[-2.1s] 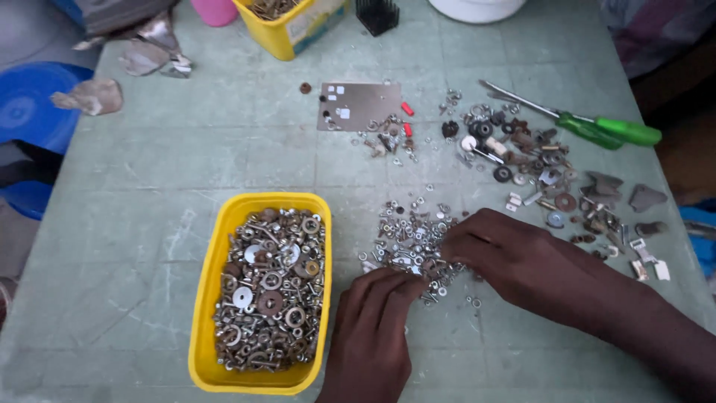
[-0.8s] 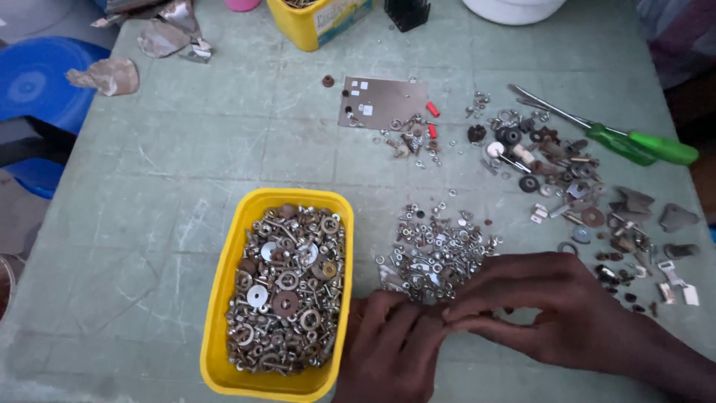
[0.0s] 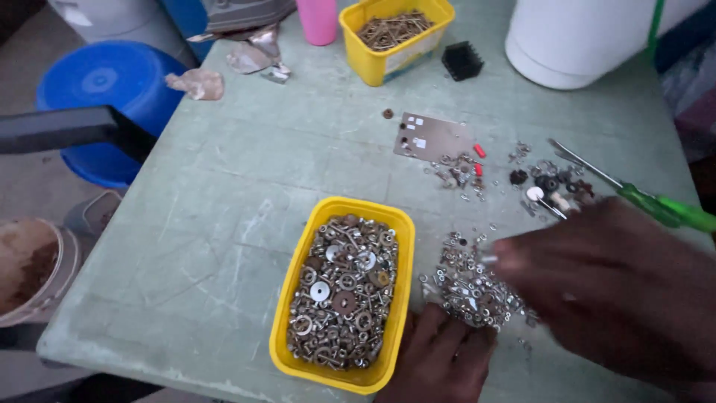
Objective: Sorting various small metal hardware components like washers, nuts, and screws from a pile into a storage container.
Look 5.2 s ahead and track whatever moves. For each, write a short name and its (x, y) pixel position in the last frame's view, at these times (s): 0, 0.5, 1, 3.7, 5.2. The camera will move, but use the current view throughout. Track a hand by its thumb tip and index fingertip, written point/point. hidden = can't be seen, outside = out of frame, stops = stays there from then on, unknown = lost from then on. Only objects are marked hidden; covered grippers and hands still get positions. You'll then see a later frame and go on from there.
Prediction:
left hand: (489, 328)/(489, 328) (485, 328)/(485, 330) (491, 310)/(487, 316) unknown
right hand: (518, 275)/(504, 262) (522, 264)/(506, 257) (500, 303)/(495, 282) (405, 247)/(396, 235) (495, 287)/(464, 255)

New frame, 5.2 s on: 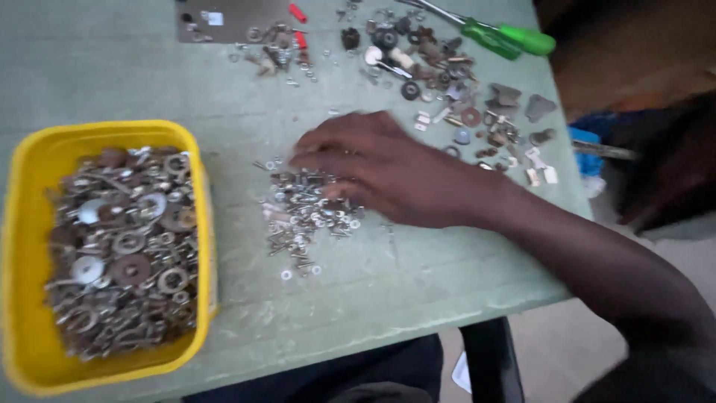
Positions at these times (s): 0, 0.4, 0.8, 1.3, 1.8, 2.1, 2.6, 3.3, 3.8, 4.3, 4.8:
pile of small silver washers, nuts and screws: (307, 208) (307, 208) (343, 177) (341, 174) (323, 171) (321, 167) (321, 167) (321, 167) (321, 167) (321, 167) (333, 183)
right hand: (334, 190)/(298, 163) (381, 198)/(353, 127) (361, 166)/(334, 117) (352, 156)/(316, 110) (351, 199)/(310, 133) (367, 218)/(325, 122) (396, 254)/(349, 121) (430, 293)/(373, 150) (411, 256)/(372, 151) (407, 265)/(373, 147) (364, 242)/(344, 148)

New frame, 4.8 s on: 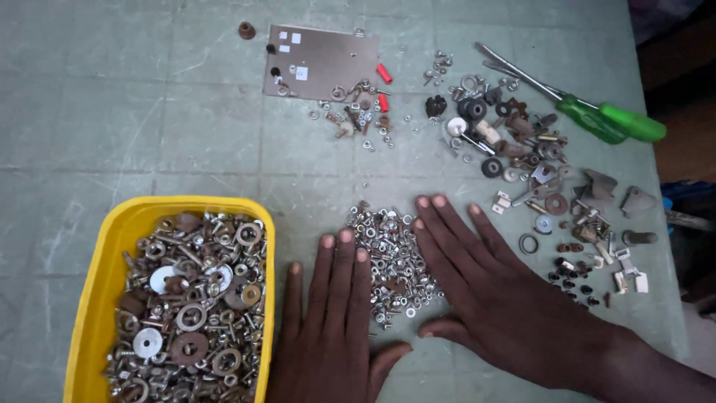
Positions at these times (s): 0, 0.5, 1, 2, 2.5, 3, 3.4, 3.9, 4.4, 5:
left hand: (418, 347)/(364, 254) (413, 330)/(356, 248) (409, 336)/(349, 252) (378, 339)/(346, 271) (370, 310)/(356, 272) (380, 316)/(381, 278) (380, 328)/(402, 294) (378, 324)/(401, 297) (427, 381)/(427, 330) (240, 343)/(250, 313)
right hand: (416, 332)/(412, 230) (436, 271)/(413, 217) (456, 160)/(452, 145) (372, 304)/(341, 283) (444, 310)/(422, 293) (457, 295)/(448, 274) (450, 291)/(450, 274) (438, 287)/(442, 272) (424, 368)/(430, 327) (467, 282)/(460, 255)

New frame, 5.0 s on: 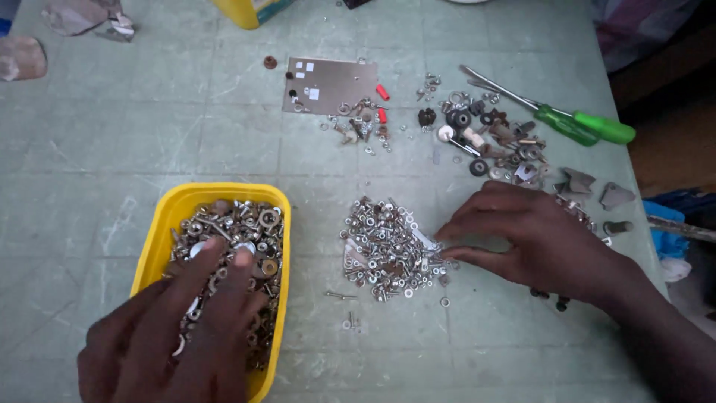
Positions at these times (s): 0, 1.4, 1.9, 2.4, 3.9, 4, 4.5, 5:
left hand: (246, 290)/(255, 266) (393, 331)/(402, 340) (402, 342)/(403, 338) (377, 363)/(395, 362) (241, 331)/(216, 315) (249, 361)/(240, 341) (249, 394)/(277, 374) (268, 383)/(282, 402)
right hand: (444, 262)/(437, 239) (410, 337)/(407, 327) (412, 344)/(412, 337) (408, 338)/(410, 337) (379, 315)/(371, 300) (366, 306)/(358, 290) (331, 291)/(334, 284) (335, 288)/(336, 281)

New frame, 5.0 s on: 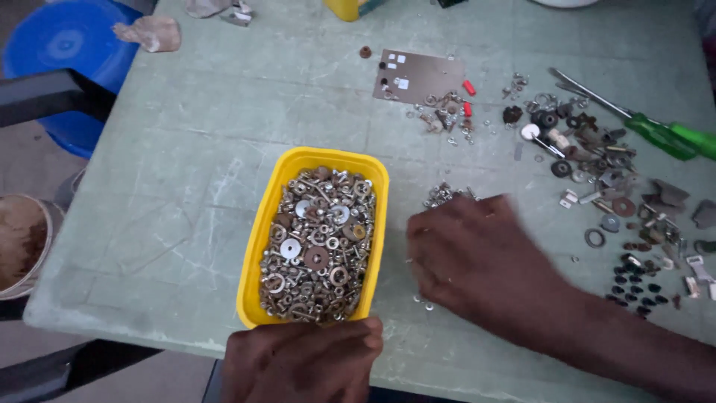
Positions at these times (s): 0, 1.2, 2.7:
left hand: (359, 328)/(375, 346) (340, 327)/(340, 339) (304, 318)/(301, 315)
right hand: (417, 261)/(417, 255) (427, 283)/(429, 281) (421, 258)/(429, 256)

